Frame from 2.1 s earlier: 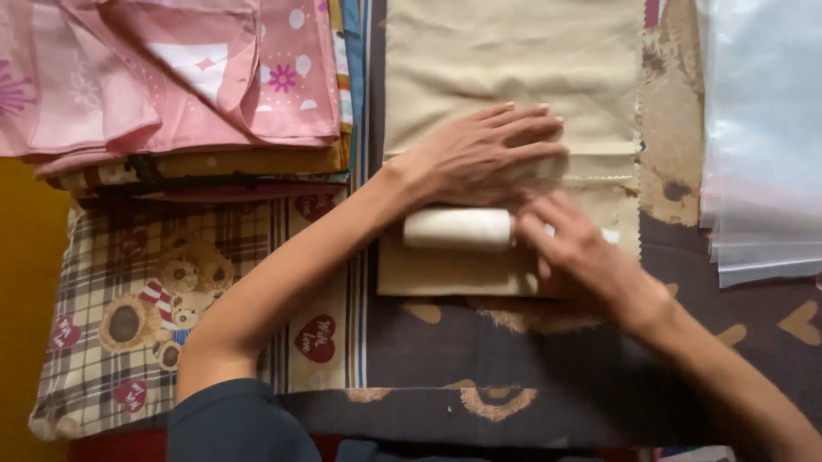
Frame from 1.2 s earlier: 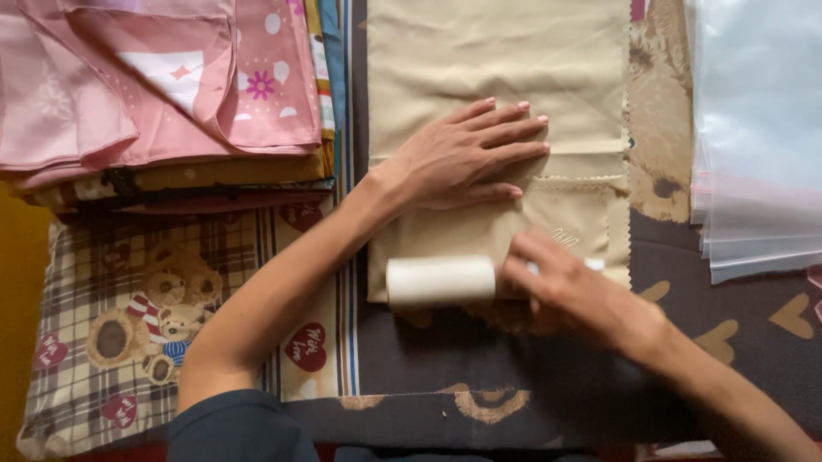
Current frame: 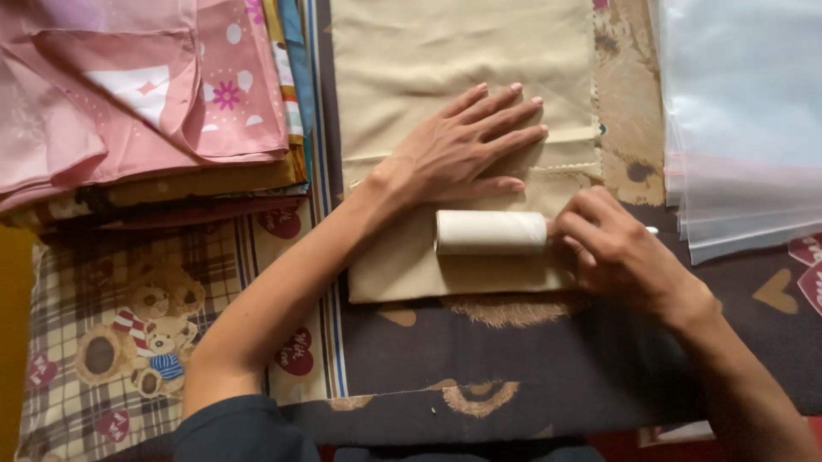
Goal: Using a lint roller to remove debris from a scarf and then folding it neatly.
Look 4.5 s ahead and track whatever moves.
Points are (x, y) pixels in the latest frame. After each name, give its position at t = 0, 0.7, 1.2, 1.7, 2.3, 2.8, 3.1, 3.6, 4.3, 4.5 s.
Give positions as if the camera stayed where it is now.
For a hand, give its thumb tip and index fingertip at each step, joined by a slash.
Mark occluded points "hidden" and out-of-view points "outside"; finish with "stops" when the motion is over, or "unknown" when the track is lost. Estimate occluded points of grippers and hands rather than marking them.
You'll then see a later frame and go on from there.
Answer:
white lint roller: (511, 232) (507, 263) (497, 237) (498, 274) (562, 292) (581, 246) (574, 289) (581, 263) (592, 279) (590, 279)
left hand: (524, 192)/(550, 123) (522, 192)/(547, 124) (522, 192)/(548, 124) (521, 191)/(547, 123) (570, 202)/(592, 129) (571, 197)/(591, 129) (571, 199)/(590, 129) (572, 198)/(592, 128) stops
right hand: (574, 242)/(567, 245) (580, 254)/(559, 263) (573, 246)/(548, 247) (578, 271)/(546, 271) (645, 291)/(616, 287) (650, 263)/(622, 255) (654, 294)/(620, 284) (647, 275)/(621, 266) (660, 287)/(637, 282) (656, 297)/(633, 284)

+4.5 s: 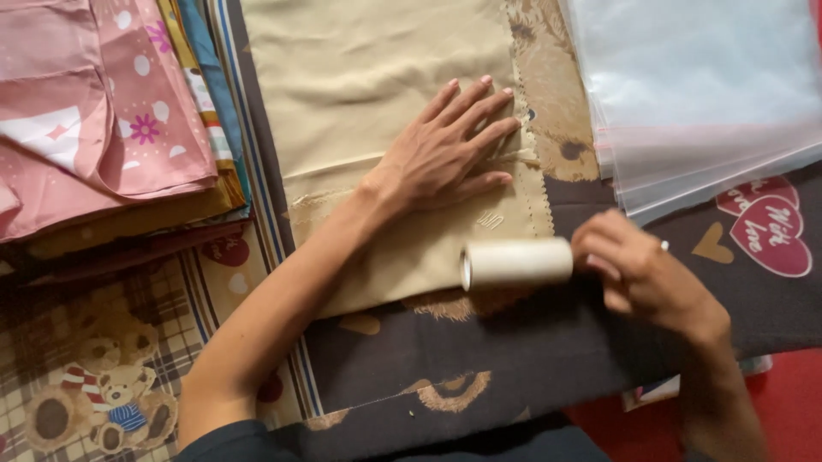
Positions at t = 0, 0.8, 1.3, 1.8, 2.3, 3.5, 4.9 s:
white lint roller: (537, 262) (544, 179) (567, 149) (576, 150) (576, 150) (491, 204) (522, 169)
beige scarf: (392, 98) (392, 98) (392, 98) (392, 91) (391, 164) (384, 158) (384, 158)
left hand: (511, 181)/(520, 115) (503, 305)/(536, 254) (464, 294)/(513, 266) (333, 310)/(342, 302) (343, 385)/(338, 388) (494, 351)/(536, 322) (498, 350)/(541, 321)
right hand: (605, 270)/(582, 260) (603, 219)/(589, 204) (587, 204)/(602, 183) (477, 290)/(479, 272) (482, 360)/(493, 354) (562, 206)/(542, 197) (577, 213)/(570, 203)

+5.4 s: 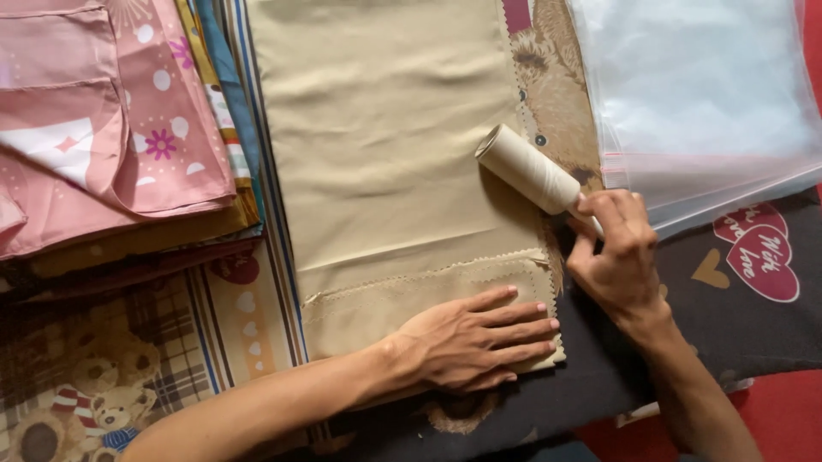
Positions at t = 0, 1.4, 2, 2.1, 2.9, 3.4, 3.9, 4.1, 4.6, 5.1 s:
white lint roller: (543, 181) (481, 188) (463, 239) (456, 209) (473, 225) (494, 183) (515, 144) (514, 189) (464, 211) (427, 214)
left hand: (512, 377)/(555, 346) (504, 363)/(544, 334) (504, 360)/(541, 331) (505, 360)/(543, 331) (505, 360)/(546, 331) (510, 360)/(550, 331) (510, 360)/(552, 332) (508, 359)/(548, 331) (474, 332)/(522, 315) (477, 356)/(511, 314)
right hand: (588, 225)/(583, 213) (526, 193)/(527, 198) (522, 233)/(511, 225) (516, 210)/(505, 204) (525, 221)/(518, 218) (551, 189)/(541, 187) (573, 167)/(557, 160) (564, 193)/(559, 185) (523, 211)/(513, 204) (491, 213)/(480, 208)

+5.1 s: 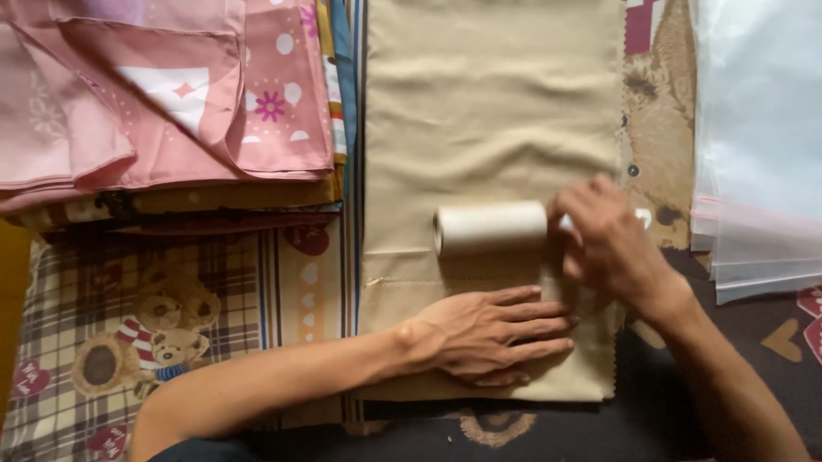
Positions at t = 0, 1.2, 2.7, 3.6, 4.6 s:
white lint roller: (511, 226) (480, 243) (479, 176) (424, 205) (424, 239)
left hand: (528, 376)/(571, 341) (530, 380)/(572, 351) (516, 362)/(568, 357) (526, 370)/(568, 356) (526, 362)/(570, 356)
right hand: (567, 235)/(558, 228) (533, 237)/(528, 235) (531, 198)/(526, 189) (476, 217)/(472, 219) (476, 226)/(475, 231)

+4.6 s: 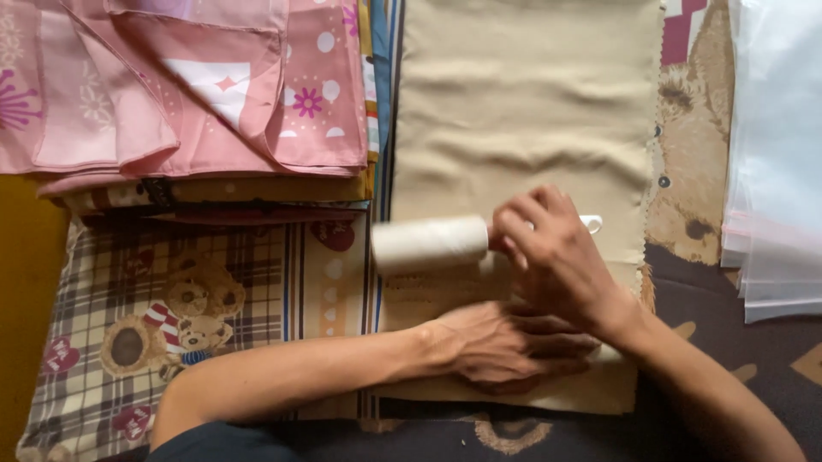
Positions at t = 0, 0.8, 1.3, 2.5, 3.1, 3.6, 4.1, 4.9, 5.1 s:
white lint roller: (451, 240) (451, 220) (453, 237) (470, 167) (475, 218) (496, 204) (510, 180) (525, 201) (527, 154)
right hand: (503, 230)/(503, 235) (501, 222)/(501, 224) (509, 231)/(505, 231) (518, 188)/(523, 182) (526, 212)/(527, 208) (542, 207)/(545, 196) (562, 192)/(559, 182) (572, 211)/(578, 202) (578, 171)/(573, 164)

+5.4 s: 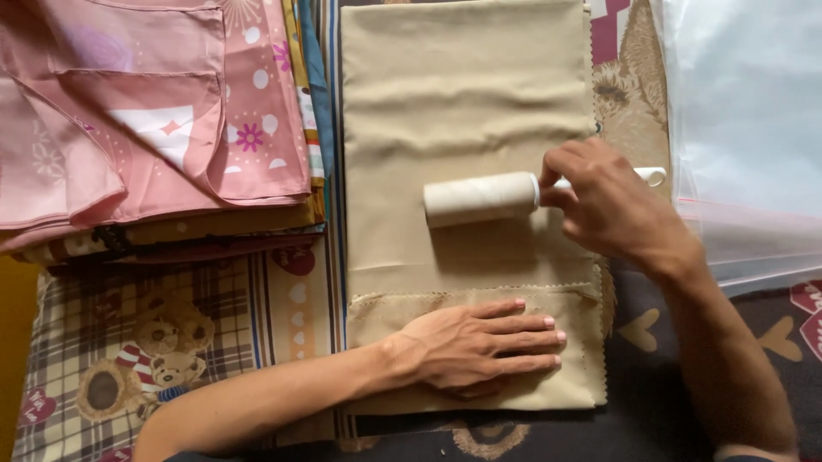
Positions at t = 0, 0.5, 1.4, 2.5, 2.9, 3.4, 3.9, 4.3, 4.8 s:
white lint roller: (501, 195) (515, 166) (544, 160) (584, 192) (593, 177) (593, 155) (586, 132) (586, 253) (581, 232)
right hand: (541, 201)/(547, 196) (564, 184)/(557, 168) (596, 179)/(584, 166) (642, 203)/(640, 185) (664, 184)/(644, 168) (660, 173)/(640, 155) (649, 158)/(633, 145) (654, 252)/(632, 246) (634, 249)/(628, 241)

